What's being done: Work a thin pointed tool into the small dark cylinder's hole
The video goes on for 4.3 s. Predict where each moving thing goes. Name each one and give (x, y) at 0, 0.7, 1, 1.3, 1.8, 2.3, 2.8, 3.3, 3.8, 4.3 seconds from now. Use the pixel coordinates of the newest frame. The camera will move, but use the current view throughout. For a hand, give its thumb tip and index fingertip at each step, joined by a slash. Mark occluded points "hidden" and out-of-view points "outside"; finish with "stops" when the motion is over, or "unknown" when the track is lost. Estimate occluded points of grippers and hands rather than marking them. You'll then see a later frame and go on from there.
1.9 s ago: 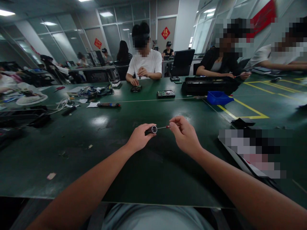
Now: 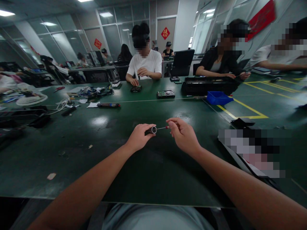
right hand: (170, 122)/(166, 123) (176, 115)/(174, 120) (176, 116)/(175, 120) (171, 119)/(169, 123) (172, 120)/(170, 122) stops

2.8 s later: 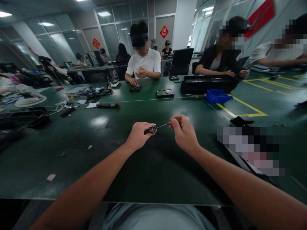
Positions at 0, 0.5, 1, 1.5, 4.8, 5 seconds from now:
small dark cylinder with silver rim: (152, 130) (150, 129) (148, 130) (153, 134) hidden (68, 121)

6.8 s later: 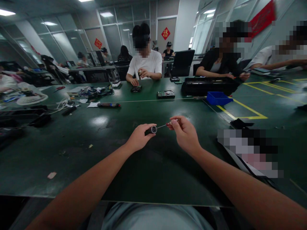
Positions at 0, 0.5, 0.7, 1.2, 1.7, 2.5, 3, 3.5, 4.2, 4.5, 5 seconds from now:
right hand: (172, 120)/(170, 120) (167, 123)/(171, 129) (168, 126)/(167, 127) (169, 124)/(167, 120) (170, 121)/(168, 122) (174, 117)/(171, 121) (171, 120)/(169, 123) (168, 122)/(167, 123) (169, 122)/(168, 123) stops

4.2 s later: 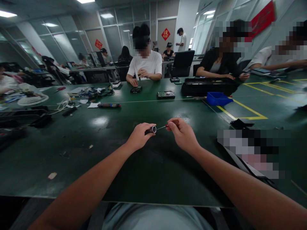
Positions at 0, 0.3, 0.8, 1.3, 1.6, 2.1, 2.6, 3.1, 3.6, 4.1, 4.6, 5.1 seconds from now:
small dark cylinder with silver rim: (152, 130) (152, 130) (152, 130) (153, 130) (153, 131) (153, 131) (153, 132) (153, 132) (147, 124) (155, 133) (150, 130) (93, 119)
small round metal insert: hidden hidden hidden hidden hidden hidden (156, 131) (157, 132) (161, 138) (161, 138) hidden hidden
left hand: (154, 133)/(156, 125) (155, 134)/(157, 125) (155, 133)/(157, 125) (155, 134)/(158, 126) (155, 135)/(158, 126) (155, 135)/(158, 127) (156, 135)/(158, 127) (156, 135)/(158, 127) (151, 126)/(151, 118) (160, 135)/(160, 134) (157, 133)/(157, 131) (96, 111)/(95, 111)

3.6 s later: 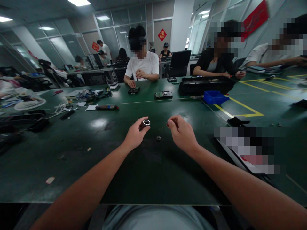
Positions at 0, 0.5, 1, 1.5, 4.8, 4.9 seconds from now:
small dark cylinder with silver rim: (145, 125) (153, 134) (148, 131) (91, 121) (47, 129) (67, 123)
left hand: (149, 127)/(148, 118) (158, 136)/(158, 134) (155, 134)/(155, 131) (93, 114)/(92, 114) (47, 127)/(45, 123) (70, 121)/(69, 116)

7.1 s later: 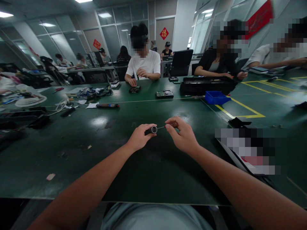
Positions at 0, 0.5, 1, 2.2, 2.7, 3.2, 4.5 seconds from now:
right hand: (167, 126)/(165, 124) (171, 122)/(167, 116) (170, 119)/(168, 121) (171, 117)/(169, 120) (164, 124)/(171, 130) (167, 124)/(164, 126) (172, 116)/(170, 120)

